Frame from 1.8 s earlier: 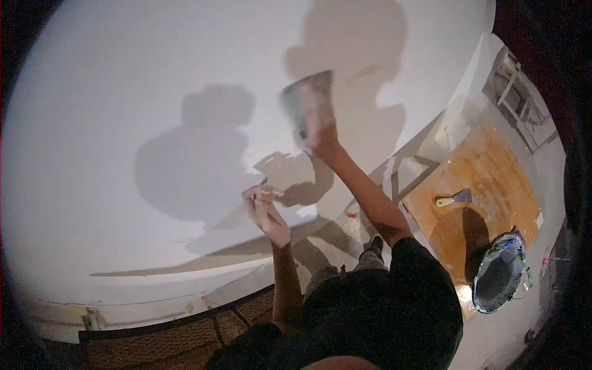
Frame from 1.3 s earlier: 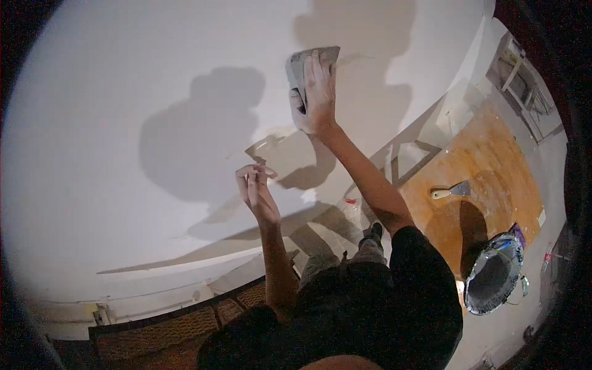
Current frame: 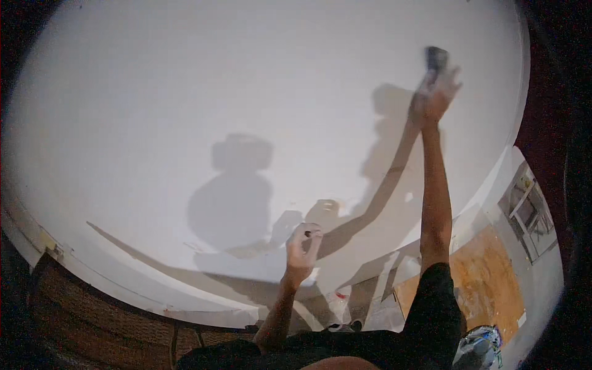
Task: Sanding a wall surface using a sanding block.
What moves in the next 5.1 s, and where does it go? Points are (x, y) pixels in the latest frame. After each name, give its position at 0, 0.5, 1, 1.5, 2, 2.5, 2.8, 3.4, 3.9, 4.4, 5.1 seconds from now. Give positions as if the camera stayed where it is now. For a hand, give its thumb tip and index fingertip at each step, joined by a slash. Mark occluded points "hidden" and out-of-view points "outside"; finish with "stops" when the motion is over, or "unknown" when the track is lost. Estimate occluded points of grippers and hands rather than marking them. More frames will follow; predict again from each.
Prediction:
folded gray-green sandpaper: (435, 70) (297, 137) (306, 280) (309, 362) outside (281, 356) (284, 340) (304, 319) (279, 328) (252, 286) (199, 277)
left hand: (317, 233)/(317, 230) (310, 236)/(313, 233) (279, 274)/(285, 271) outside/(245, 367) outside (278, 362)/(272, 354) (283, 350)/(282, 340) (292, 333)/(282, 328) (266, 332)/(272, 320) (239, 297)/(249, 284) (207, 278)/(208, 276)
right hand: (429, 77)/(431, 70) (311, 151)/(294, 142) (291, 262)/(282, 261) (317, 354)/(312, 350) outside (289, 359)/(284, 355) (303, 346)/(301, 340) (310, 320)/(314, 316) (288, 333)/(283, 324) (261, 294)/(263, 285) (237, 285)/(239, 281)

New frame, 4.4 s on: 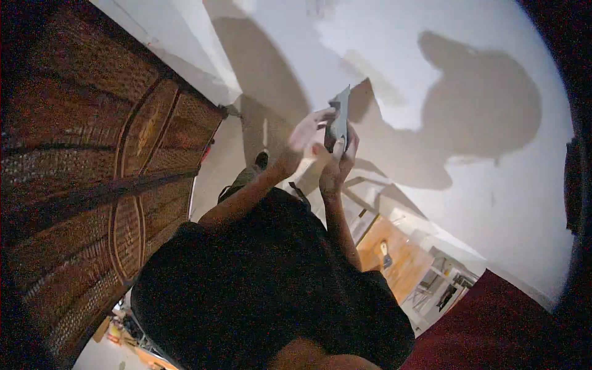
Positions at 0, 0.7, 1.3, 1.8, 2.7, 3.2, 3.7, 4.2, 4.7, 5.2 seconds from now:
folded gray-green sandpaper: (339, 117) (267, 38) outside outside (322, 5) (347, 34) (306, 11) outside outside outside
left hand: (320, 119)/(333, 108) (281, 50)/(278, 47) outside (352, 4)/outside (346, 5)/outside (367, 40)/(344, 21) (327, 14)/(302, 0) outside outside outside
right hand: (342, 137)/(344, 123) (334, 105)/(325, 93) (333, 111)/(329, 104) (381, 138)/(374, 132) (409, 181)/(402, 162) (418, 178)/(395, 156) (380, 119)/(365, 101) (332, 44)/(331, 43) (304, 35)/(300, 27) (279, 45)/(277, 36)

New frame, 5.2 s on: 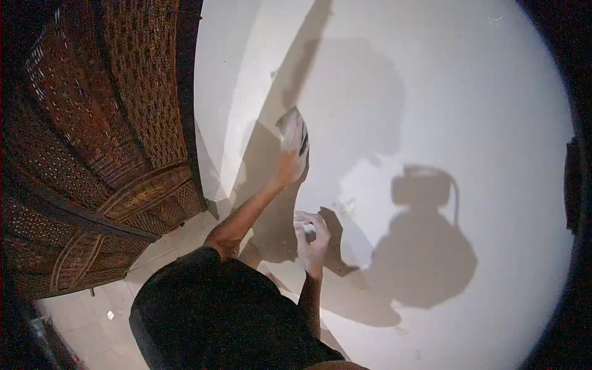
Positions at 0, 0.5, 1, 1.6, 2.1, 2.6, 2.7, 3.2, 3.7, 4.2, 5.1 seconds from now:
folded gray-green sandpaper: (292, 129) (302, 96) (276, 223) (293, 309) (311, 332) (310, 338) (310, 339) (301, 344) (289, 332) (277, 325) (226, 305)
left hand: (306, 139)/(299, 115) (322, 113)/(315, 87) (265, 214)/(274, 217) (291, 308)/(289, 295) (304, 325)/(313, 315) (303, 332)/(310, 321) (304, 334)/(312, 323) (294, 341)/(299, 332) (286, 338)/(289, 328) (277, 323)/(278, 313) (216, 316)/(221, 300)
right hand: (297, 223)/(299, 213) (298, 227)/(296, 221) (312, 262)/(310, 256) (304, 318)/(302, 308) (309, 343)/(311, 335) (311, 341)/(306, 335) (309, 340)/(306, 335) (295, 343)/(297, 338) (285, 335)/(297, 329) (280, 325)/(281, 315) (224, 321)/(238, 306)

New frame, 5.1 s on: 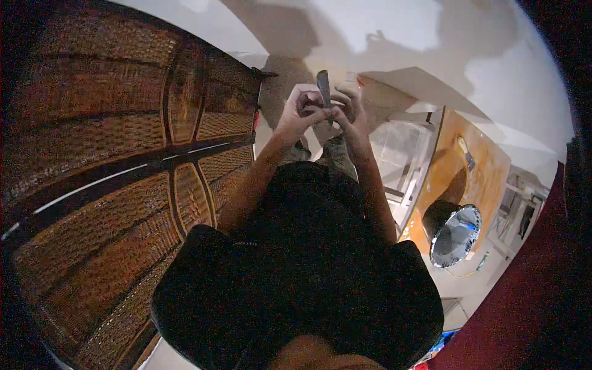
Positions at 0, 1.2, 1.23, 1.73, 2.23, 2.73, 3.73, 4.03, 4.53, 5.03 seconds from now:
folded gray-green sandpaper: (325, 92) (298, 112) (304, 104) (330, 64) (331, 23) outside hidden hidden (490, 5) (487, 14)
left hand: (324, 110)/(317, 92) (273, 120)/(277, 111) (280, 123)/(285, 112) (313, 88)/(322, 71) (333, 48)/(343, 30) outside outside outside outside (456, 0)/(454, 6)
right hand: (332, 107)/(337, 88) (319, 125)/(316, 119) (322, 123)/(313, 116) (339, 71)/(336, 56) (347, 33)/(331, 30) outside unknown

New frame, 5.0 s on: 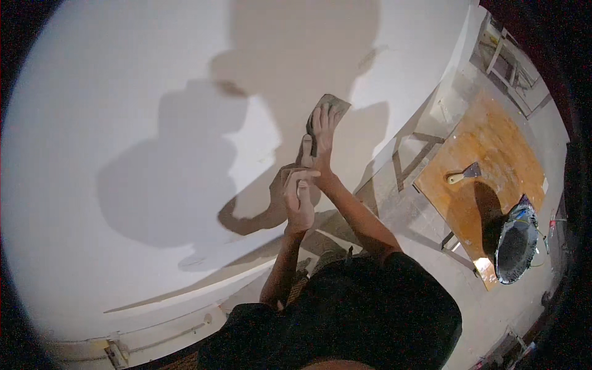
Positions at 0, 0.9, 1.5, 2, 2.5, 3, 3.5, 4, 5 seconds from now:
folded gray-green sandpaper: (327, 117) (399, 62) (330, 115) (315, 282) (309, 298) (327, 269) (339, 230) (312, 236) (200, 251)
left hand: (306, 179)/(313, 175) (298, 198)/(307, 192) (296, 266)/(303, 257) (296, 310)/(296, 304) (333, 302)/(315, 286) (319, 276)/(321, 267) (319, 263)/(327, 256) (303, 245)/(304, 229) (201, 235)/(190, 247)
right hand: (314, 121)/(324, 93) (390, 68)/(392, 60) (320, 118)/(341, 99) (312, 274)/(309, 277) (320, 304)/(307, 286) (335, 271)/(324, 255) (352, 222)/(350, 219) (334, 232)/(327, 229) (237, 223)/(232, 222)

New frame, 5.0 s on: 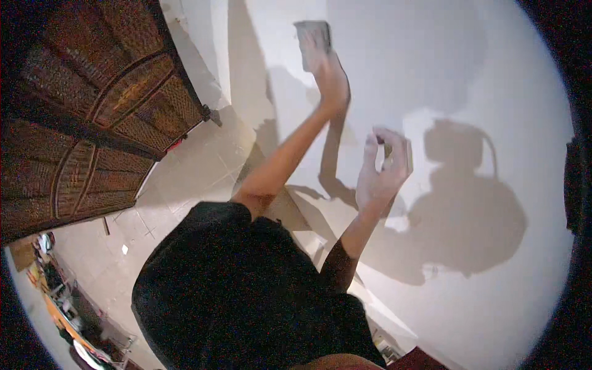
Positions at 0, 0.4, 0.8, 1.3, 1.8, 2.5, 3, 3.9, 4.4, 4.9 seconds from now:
folded gray-green sandpaper: (313, 43) (317, 48) (322, 74) (337, 109) (344, 118) (309, 116) (361, 172) (305, 234) (243, 194) (230, 187)
left hand: (336, 55)/(322, 34) (334, 66)/(322, 40) (337, 89)/(329, 63) (347, 125)/(349, 106) (354, 137)/(349, 111) (324, 139)/(315, 123) (364, 187)/(360, 166) (298, 247)/(304, 228) (233, 202)/(245, 198) (223, 192)/(238, 192)
right hand: (375, 138)/(377, 133) (349, 147)/(350, 147) (341, 152)/(339, 151) (379, 185)/(381, 176) (399, 174)/(400, 182) (390, 188)/(391, 195) (337, 244)/(330, 244) (312, 236)/(312, 223) (263, 215)/(274, 206) (210, 215)/(230, 200)

